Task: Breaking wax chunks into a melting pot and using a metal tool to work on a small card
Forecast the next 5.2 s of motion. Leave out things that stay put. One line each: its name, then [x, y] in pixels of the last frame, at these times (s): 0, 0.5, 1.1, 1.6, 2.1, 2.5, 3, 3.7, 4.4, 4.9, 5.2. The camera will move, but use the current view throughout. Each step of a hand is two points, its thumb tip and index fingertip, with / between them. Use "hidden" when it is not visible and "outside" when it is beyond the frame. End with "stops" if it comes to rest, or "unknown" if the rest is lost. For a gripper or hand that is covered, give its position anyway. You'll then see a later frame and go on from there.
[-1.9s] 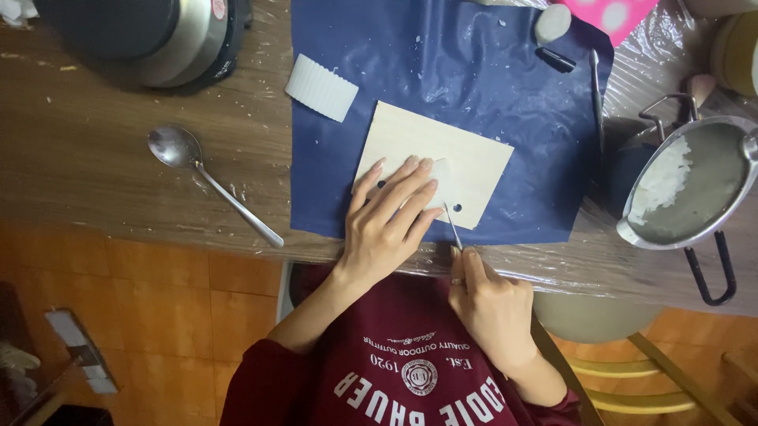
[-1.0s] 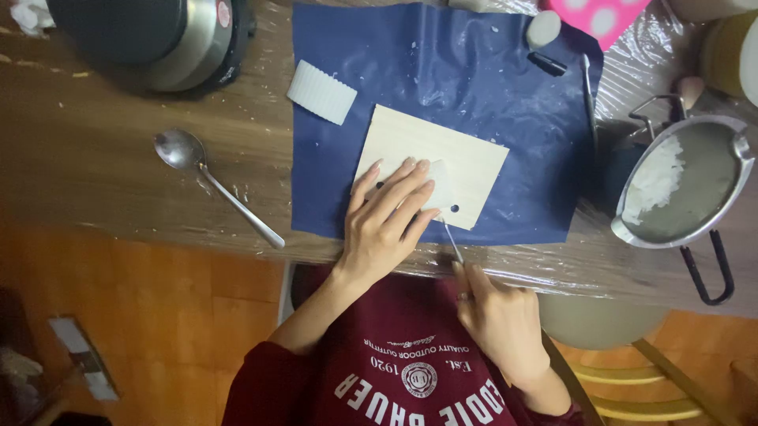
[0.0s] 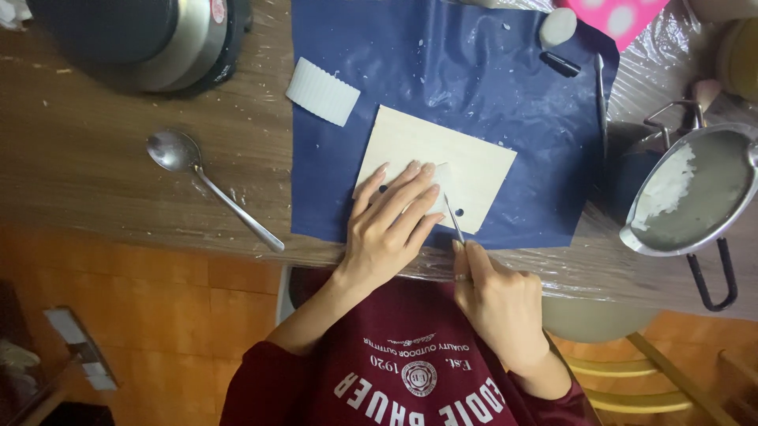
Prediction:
thin metal carving tool: [458, 231] [456, 211] [448, 196] [456, 220] [460, 249] [457, 247] [460, 246] [455, 231] [456, 240] [459, 248] [467, 248]
right hand: [460, 249]/[471, 270] [467, 240]/[474, 248] [464, 238]/[465, 233] [462, 247]/[472, 258] [458, 265]/[475, 284] [458, 264]/[469, 283] [462, 265]/[468, 273] [456, 249]/[464, 269] [461, 260]/[468, 276] [459, 273]/[472, 284] [468, 266]/[477, 286]

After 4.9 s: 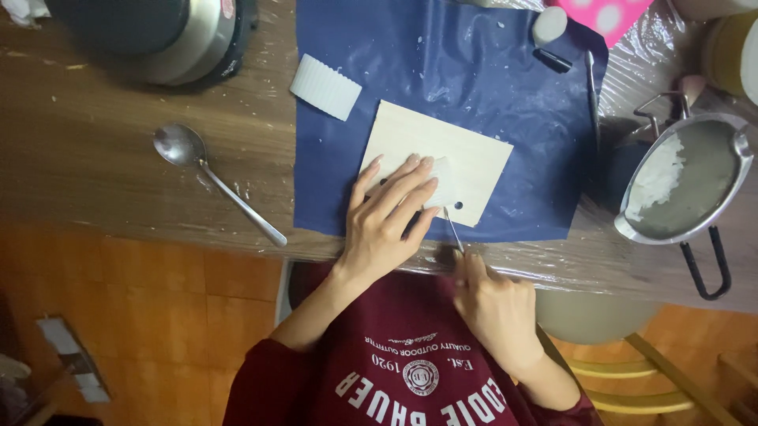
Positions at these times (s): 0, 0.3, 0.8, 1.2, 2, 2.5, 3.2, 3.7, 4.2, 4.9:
thin metal carving tool: [458, 241] [466, 239] [456, 229] [456, 220] [455, 236] [458, 244] [494, 263] [522, 259] [491, 273] [484, 281]
left hand: [435, 197]/[437, 186] [434, 194]/[436, 184] [432, 193]/[435, 182] [432, 193]/[435, 180] [433, 194]/[435, 182] [434, 198]/[436, 186] [430, 201]/[425, 171] [429, 198]/[430, 173] stops
right hand: [459, 266]/[472, 276] [468, 256]/[477, 276] [459, 247]/[465, 260] [457, 237]/[467, 255] [462, 257]/[466, 261] [460, 268]/[471, 269] [524, 282]/[521, 248] [496, 246]/[493, 229] [458, 249]/[458, 233] [451, 245]/[448, 237]

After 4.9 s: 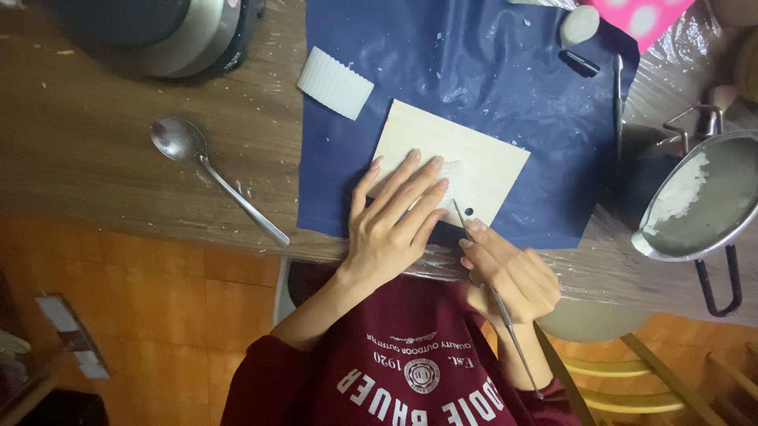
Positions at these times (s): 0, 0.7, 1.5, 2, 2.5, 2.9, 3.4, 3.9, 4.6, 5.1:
thin metal carving tool: [497, 297] [509, 300] [475, 262] [472, 264] [476, 267] [495, 286] [490, 277] [487, 284] stops
right hand: [465, 259]/[461, 248] [476, 264]/[474, 250] [461, 225]/[451, 209] [447, 232]/[449, 212] [450, 238]/[455, 216] [463, 246]/[461, 229] [464, 238]/[462, 224] [457, 241]/[455, 225] [465, 238]/[460, 225] [475, 232]/[466, 222]

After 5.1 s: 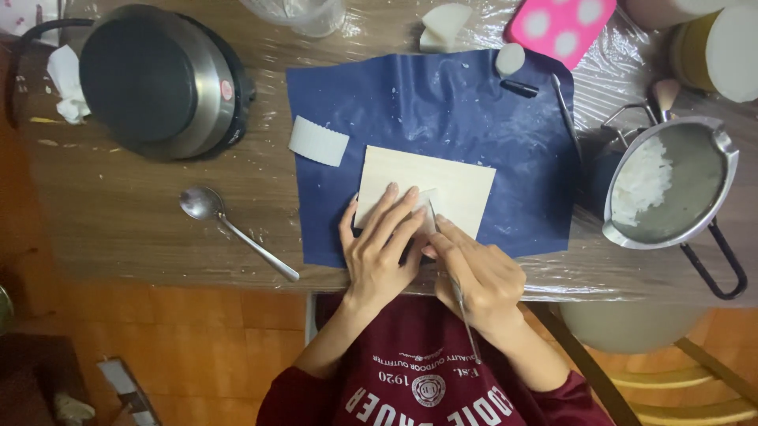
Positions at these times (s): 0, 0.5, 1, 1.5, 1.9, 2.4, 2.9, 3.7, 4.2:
thin metal carving tool: [456, 286] [450, 273] [455, 276] [450, 271] [454, 270] [466, 275] [627, 326] outside outside
left hand: [424, 230]/[426, 216] [424, 229]/[427, 216] [427, 231]/[427, 217] [424, 229]/[426, 216] [428, 229]/[426, 218] [430, 229]/[428, 216] [448, 244]/[440, 213] outside outside
right hand: [434, 242]/[430, 235] [432, 235]/[427, 232] [440, 244]/[432, 236] [436, 237]/[429, 229] [434, 234]/[430, 230] [442, 237]/[438, 235] [618, 327]/[590, 291] outside/[747, 324] outside/[755, 342]

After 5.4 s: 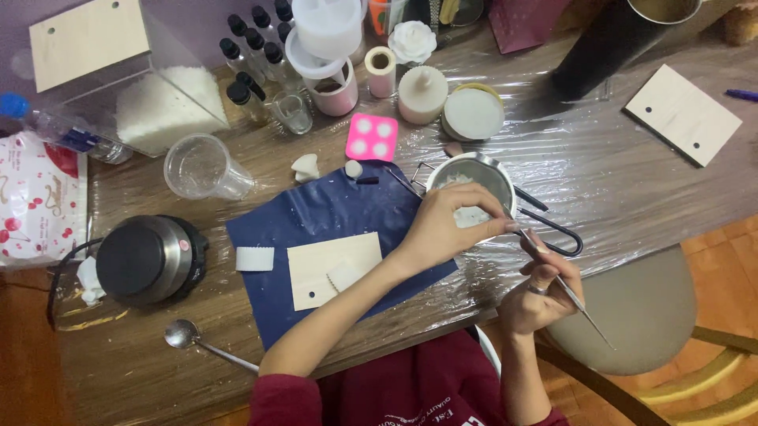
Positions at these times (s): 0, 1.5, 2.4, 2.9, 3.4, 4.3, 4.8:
thin metal carving tool: [565, 285] [571, 288] [493, 314] [426, 310] [426, 322] [487, 270] [443, 279]
ribbed white wax piece: [342, 277] [342, 277] [341, 287] [340, 293] [270, 309] [291, 272] [312, 274]
steel melting pot with black handle: [471, 194] [471, 194] [471, 194] [471, 194] [471, 194] [461, 217] [336, 273]
left hand: [512, 224]/[504, 222] [506, 236]/[509, 227] [371, 239]/[344, 232] [357, 304]/[333, 277] [243, 308]/[252, 306] [252, 276]/[278, 270] [276, 275]/[296, 266]
right hand: [558, 268]/[540, 256] [558, 276]/[548, 263] [468, 305]/[471, 287] [394, 299]/[395, 291] [404, 308]/[400, 299] [460, 255]/[455, 263] [359, 312]/[360, 304]

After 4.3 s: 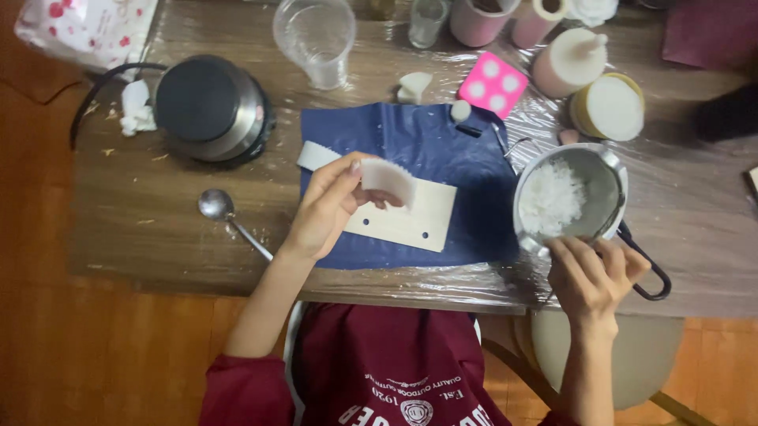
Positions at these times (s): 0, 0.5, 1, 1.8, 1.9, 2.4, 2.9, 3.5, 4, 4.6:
thin metal carving tool: [583, 263] [538, 254] [492, 245] [495, 213] [496, 205] [487, 199] [479, 191] [477, 192] [481, 187] [467, 184]
ribbed white wax piece: [387, 182] [401, 197] [419, 205] [432, 183] [435, 167] [430, 149] [428, 147] [426, 162] [382, 141] [361, 115]
steel melting pot with black handle: [570, 200] [417, 203] [409, 205] stops
left hand: [361, 167]/[384, 173] [379, 177]/[398, 177] [410, 206]/[422, 198] [440, 210]/[425, 207] [438, 190]/[418, 197] [428, 173]/[420, 182] [426, 174]/[413, 187] [429, 184]/[423, 186] [399, 168]/[404, 168] [390, 145]/[404, 119]
right hand: [559, 237]/[546, 243] [435, 251]/[431, 244] [449, 258]/[457, 235] [454, 208]/[452, 202] [452, 195]/[453, 187] [438, 176]/[441, 176] [438, 180]/[441, 183] [442, 186]/[443, 188] [449, 171]/[453, 162] [457, 215]/[485, 199]

